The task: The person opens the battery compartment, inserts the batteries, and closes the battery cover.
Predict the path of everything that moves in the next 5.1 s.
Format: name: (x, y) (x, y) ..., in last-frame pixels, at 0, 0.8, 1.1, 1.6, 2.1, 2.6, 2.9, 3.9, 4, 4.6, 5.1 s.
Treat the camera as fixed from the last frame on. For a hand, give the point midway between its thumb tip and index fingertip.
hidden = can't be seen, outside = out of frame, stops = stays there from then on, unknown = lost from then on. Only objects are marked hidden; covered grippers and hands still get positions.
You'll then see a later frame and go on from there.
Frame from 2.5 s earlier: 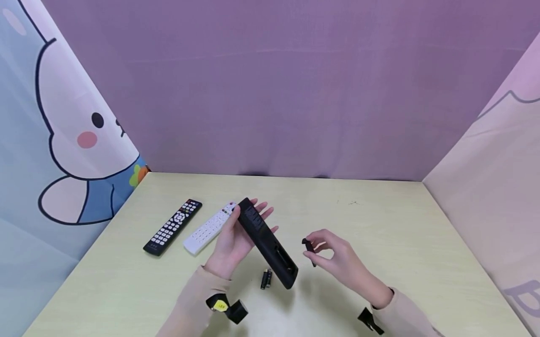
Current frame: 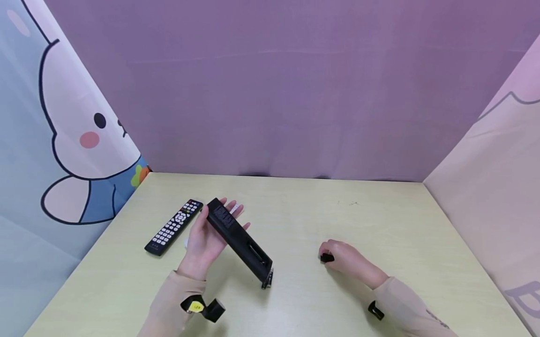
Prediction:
black AAA battery: (270, 279) (270, 279) (270, 279) (270, 279) (270, 279) (274, 279) (273, 280) (278, 254) (280, 254) (280, 251) (274, 252)
left hand: (214, 202) (208, 202) (207, 202) (204, 202) (203, 203) (203, 203) (203, 203) (204, 203) (205, 204) (213, 204) (220, 204)
right hand: (322, 261) (306, 259) (293, 263) (276, 272) (270, 276) (274, 278) (278, 281) (281, 257) (281, 256) (279, 246) (272, 246)

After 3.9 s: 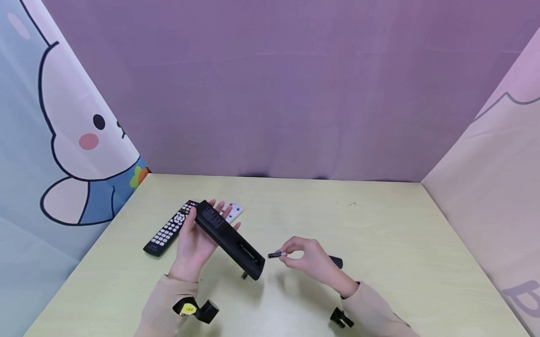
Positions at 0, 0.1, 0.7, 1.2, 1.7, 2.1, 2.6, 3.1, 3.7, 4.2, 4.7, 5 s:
long black remote control: (229, 240) (231, 241) (239, 242) (245, 243) (248, 244) (249, 243) (249, 241) (250, 240) (249, 240) (246, 239) (236, 241) (231, 241)
black AAA battery: (276, 255) (278, 254) (278, 251) (272, 253) (269, 254) (268, 254) (269, 259) (270, 258) (274, 262) (269, 260) (255, 257) (251, 257)
left hand: (203, 204) (203, 204) (212, 204) (219, 205) (222, 204) stops
right hand: (279, 257) (279, 256) (277, 246) (270, 246) (266, 250) (263, 254) (259, 267) (262, 265) (262, 265) (259, 265) (260, 255) (256, 249)

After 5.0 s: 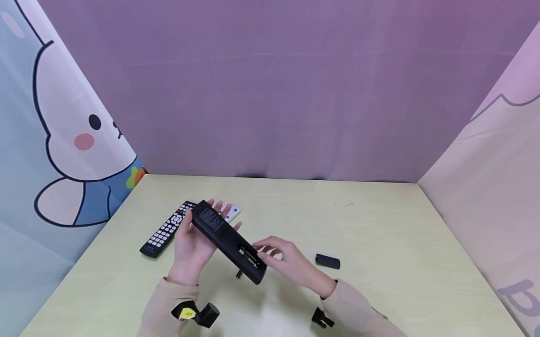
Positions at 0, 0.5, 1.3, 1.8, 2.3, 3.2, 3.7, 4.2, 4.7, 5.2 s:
long black remote control: (229, 242) (217, 243) (186, 246) (180, 245) (181, 245) (185, 246) (192, 246) (197, 246) (205, 245) (217, 243)
black AAA battery: (248, 258) (237, 259) (207, 260) (202, 259) (202, 259) (205, 259) (211, 260) (216, 260) (223, 260) (234, 258)
black AAA battery: (239, 274) (239, 274) (239, 274) (242, 271) (244, 274) (248, 260) (251, 255) (259, 249) stops
left hand: (200, 204) (186, 206) (153, 211) (146, 213) (147, 213) (152, 213) (159, 212) (165, 211) (173, 208) (186, 206)
right hand: (254, 250) (247, 253) (242, 265) (242, 270) (248, 274) (250, 260) (253, 253) (256, 241) stops

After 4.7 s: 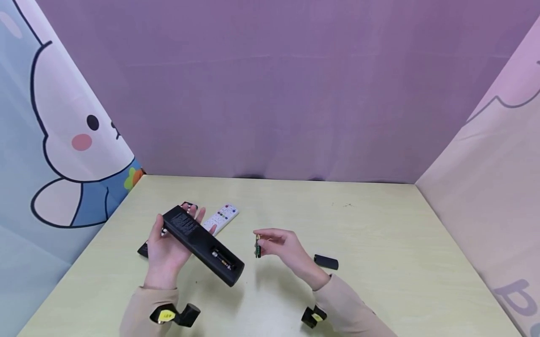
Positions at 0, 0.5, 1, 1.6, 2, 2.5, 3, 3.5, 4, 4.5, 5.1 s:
long black remote control: (203, 245) (215, 243) (221, 243) (221, 242) (221, 243) (222, 241) (224, 240) (226, 239) (228, 240) stops
black AAA battery: (222, 260) (233, 258) (239, 259) (239, 258) (239, 257) (240, 257) (241, 256) (244, 253) (247, 255) (249, 257) (250, 259)
black AAA battery: (257, 247) (256, 248) (251, 249) (244, 250) (243, 253) (242, 255) (246, 252) (249, 250) (249, 251) (252, 253) (253, 255)
left hand: (172, 209) (185, 206) (191, 204) stops
right hand: (254, 238) (252, 239) (253, 243) (248, 256) (247, 261) (248, 266) (252, 258) (255, 254) (254, 257) (256, 258) (273, 248)

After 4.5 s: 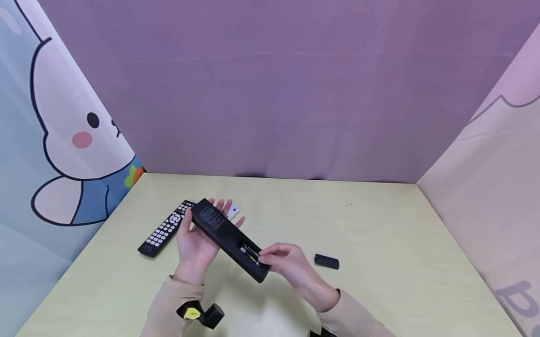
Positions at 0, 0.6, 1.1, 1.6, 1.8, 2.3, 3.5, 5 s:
long black remote control: (230, 241) (231, 242) (228, 244) (229, 245) (228, 245) (228, 246) (229, 246) (241, 248)
black battery cover: (327, 261) (327, 261) (327, 261) (327, 261) (324, 259) (323, 260) (319, 260) (291, 257)
black AAA battery: (250, 256) (250, 259) (247, 261) (247, 262) (247, 262) (246, 263) (247, 263) (259, 265)
black AAA battery: (252, 253) (253, 255) (250, 257) (250, 258) (249, 259) (249, 260) (249, 260) (261, 262)
right hand: (256, 258) (274, 247) (297, 246) (314, 255) (317, 259) (317, 261) (312, 254) (284, 244)

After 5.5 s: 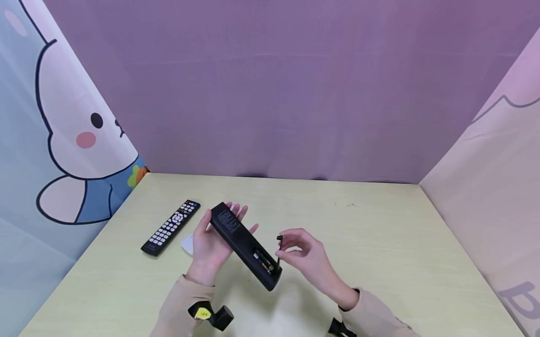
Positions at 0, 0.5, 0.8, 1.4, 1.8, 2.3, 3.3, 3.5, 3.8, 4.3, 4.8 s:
long black remote control: (246, 246) (247, 247) (248, 246) (248, 247) (249, 247) (249, 248) (249, 244) (249, 243) (249, 242) (251, 238) (253, 235)
black battery cover: (279, 253) (275, 254) (274, 256) (271, 258) (270, 259) (268, 262) (269, 264) (269, 263) (269, 263) (273, 256) (272, 254)
left hand: (219, 206) (221, 206) (222, 205) (224, 204) (226, 205) (225, 205) (223, 204) (222, 203) (222, 203) (235, 206) (244, 218)
right hand: (277, 244) (272, 247) (270, 248) (265, 253) (262, 256) (260, 258) (258, 265) (258, 265) (261, 266) (266, 260) (270, 256)

